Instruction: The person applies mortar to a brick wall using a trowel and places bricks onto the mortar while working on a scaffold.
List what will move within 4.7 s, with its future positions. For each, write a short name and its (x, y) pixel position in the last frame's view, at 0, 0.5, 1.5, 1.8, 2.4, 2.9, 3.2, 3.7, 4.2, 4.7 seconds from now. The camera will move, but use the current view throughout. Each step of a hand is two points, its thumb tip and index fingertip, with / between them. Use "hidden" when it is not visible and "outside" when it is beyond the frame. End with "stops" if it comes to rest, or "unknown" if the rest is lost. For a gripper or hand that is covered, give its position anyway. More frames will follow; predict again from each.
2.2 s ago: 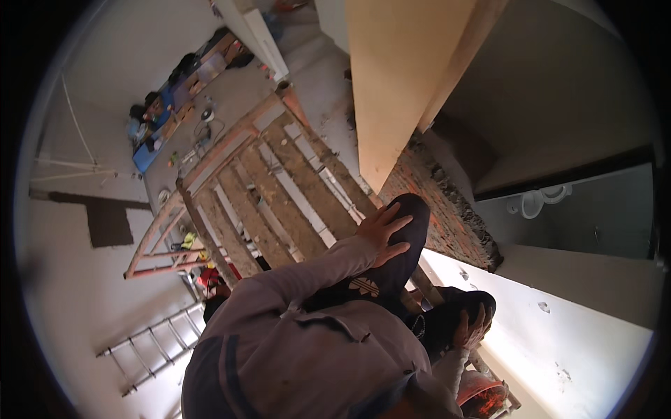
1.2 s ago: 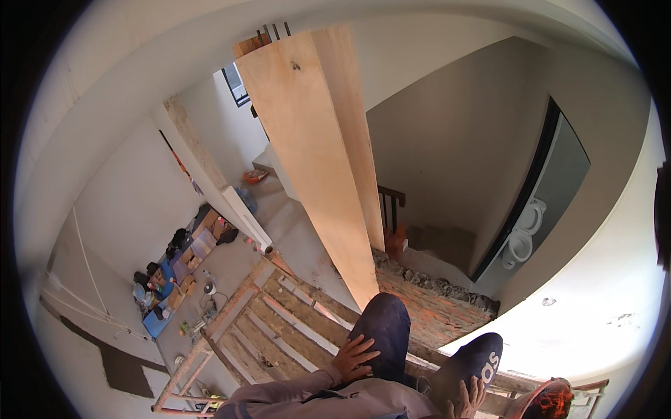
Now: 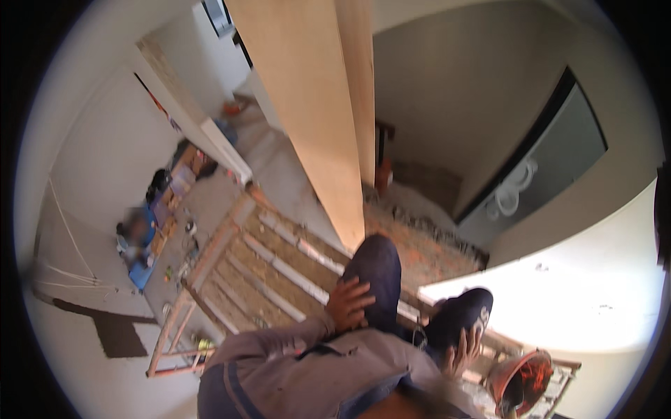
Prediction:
left hand: (362, 313)/(373, 298) (366, 318)/(374, 297) (286, 254)/(277, 244) (282, 263)/(274, 258) (263, 258)/(259, 255) (257, 243)/(259, 243) (278, 214)/(282, 216) (308, 204)/(309, 209) stops

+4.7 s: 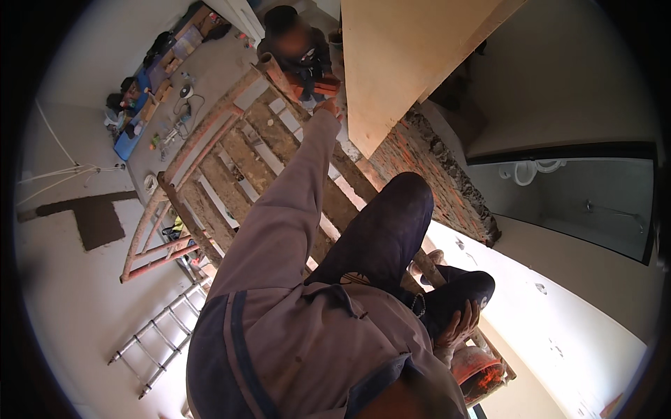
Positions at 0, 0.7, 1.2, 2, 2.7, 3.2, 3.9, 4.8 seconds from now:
pair of red bricks: hidden (211, 82) (211, 82) (252, 109) (287, 281) (268, 260) hidden (273, 273)
red clay brick: hidden hidden hidden hidden hidden hidden (328, 64) (317, 115)
red clay brick: hidden hidden hidden hidden hidden hidden (311, 66) (285, 112)
left hand: (333, 97)/(330, 99) (301, 92)/(284, 78) (144, 108)/(156, 113) (216, 105)/(225, 97) (279, 298)/(280, 248) (279, 290)/(264, 244) (351, 81)/(304, 78) (285, 129)/(304, 108)
right hand: (459, 311)/(468, 302) (461, 309)/(471, 299) (382, 201)/(391, 172) (220, 105)/(231, 99) (328, 243)/(325, 234) (338, 254)/(334, 241) (413, 256)/(414, 246) (404, 199)/(394, 184)

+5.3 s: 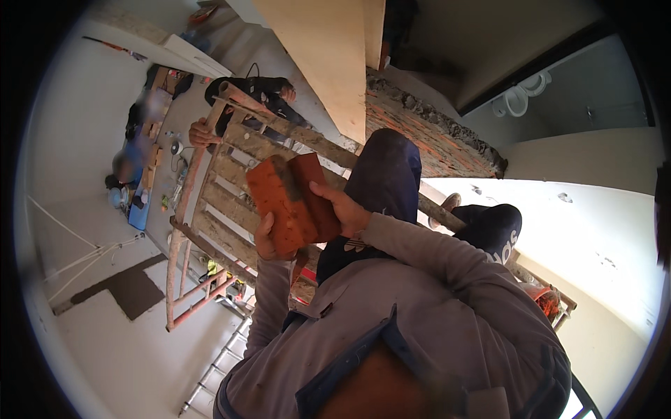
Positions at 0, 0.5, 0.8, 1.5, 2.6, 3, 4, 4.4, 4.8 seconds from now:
red clay brick: (317, 195) (449, 136) (442, 147) (387, 78) (361, 71) (363, 70) (359, 71) (378, 76) (385, 79)
red clay brick: (280, 204) (280, 218) (271, 221) (292, 214) stops
left hand: (272, 214)/(282, 192) (272, 230)/(273, 217) (262, 237)/(252, 220) (308, 115)/(296, 111) (312, 128)/(304, 120) (314, 127)/(305, 118) (311, 130)/(305, 121) (315, 127)/(308, 116) (324, 117)/(311, 111)
right hand: (314, 181)/(296, 187) (463, 139)/(439, 132) (444, 149)/(446, 138) (386, 79)/(385, 74) (368, 90)/(364, 77) (373, 86)/(371, 75) (369, 88)/(368, 73) (384, 74)/(381, 67) (389, 85)/(386, 69)

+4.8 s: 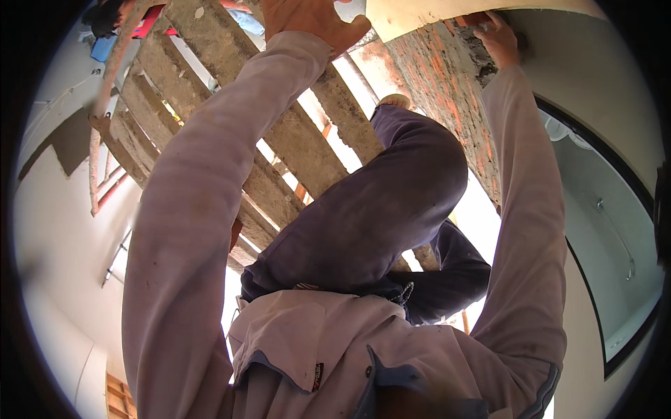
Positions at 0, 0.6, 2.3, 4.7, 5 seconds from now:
red clay brick: (474, 19) outside outside (475, 18) (475, 18)
left hand: (355, 23)/(338, 2) (325, 34)/(325, 13) (330, 38)/(328, 17) (283, 156)/(276, 103) (217, 205)/(179, 170)
right hand: (474, 29)/(484, 11) (440, 11)/outside (442, 12)/outside (398, 333)/(399, 330) (401, 329)/(402, 325)

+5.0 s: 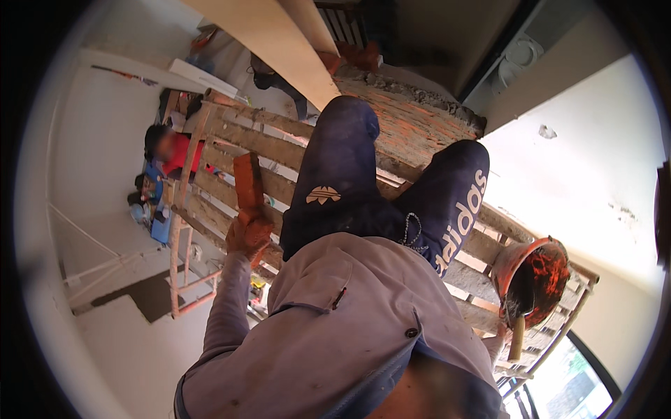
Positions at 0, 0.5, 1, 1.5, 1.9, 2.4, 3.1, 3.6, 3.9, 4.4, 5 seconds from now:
red clay brick: (248, 182) (248, 182) (243, 168) (302, 78) (354, 65) (352, 72) stops
pair of red bricks: hidden hidden hidden hidden hidden hidden hidden hidden hidden (190, 61) (180, 99)
left hand: (261, 240)/(232, 218) (252, 217)/(237, 208) (266, 179)/(237, 170) (311, 88)/(310, 73) (286, 99)/(274, 93) (285, 107)/(281, 102) (285, 109)/(281, 102) (285, 109)/(281, 102) (286, 108)/(282, 101) (278, 96)/(266, 93) (178, 109)/(182, 97)
right hand: (515, 325)/(514, 323) (499, 310)/(498, 308) (448, 193)/(450, 190) (305, 95)/(324, 58) (365, 80)/(352, 53) (364, 85)/(353, 65) (366, 86)/(355, 66) (370, 84)/(359, 69) (370, 83)/(359, 68) (368, 92)/(366, 80) (447, 131)/(449, 133)

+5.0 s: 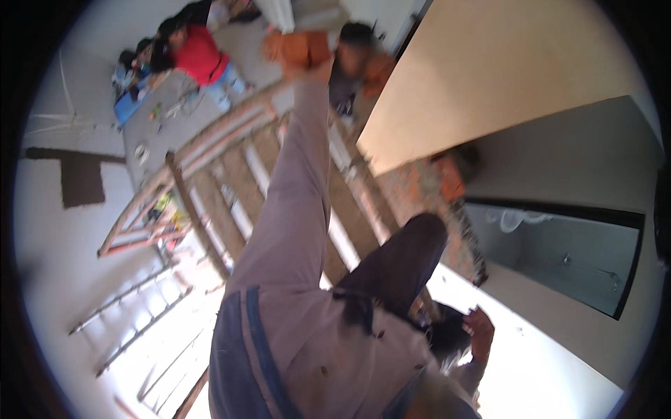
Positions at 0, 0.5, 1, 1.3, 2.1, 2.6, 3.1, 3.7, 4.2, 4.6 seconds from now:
pair of red bricks: (304, 50) (267, 192) (257, 273) (255, 260) stops
pair of red bricks: hidden hidden hidden hidden (377, 105) (378, 103) (362, 94) (230, 199) (224, 209) (227, 206)
left hand: (280, 49)/(296, 38) (250, 181)/(255, 150) (240, 268)/(225, 221) (242, 228)/(236, 207) (371, 128)/(366, 124) (375, 129)/(384, 80) (362, 104)/(357, 68) (219, 211)/(195, 189) (216, 231)/(202, 201) (221, 200)/(212, 189)
right hand: (484, 318)/(478, 307) (457, 314)/(459, 300) (433, 305)/(437, 295) (450, 332)/(460, 324) (473, 348)/(499, 318) (447, 336)/(455, 325) (450, 325)/(454, 313) (433, 325)/(432, 311) (436, 343)/(440, 331) (426, 336)/(431, 323)

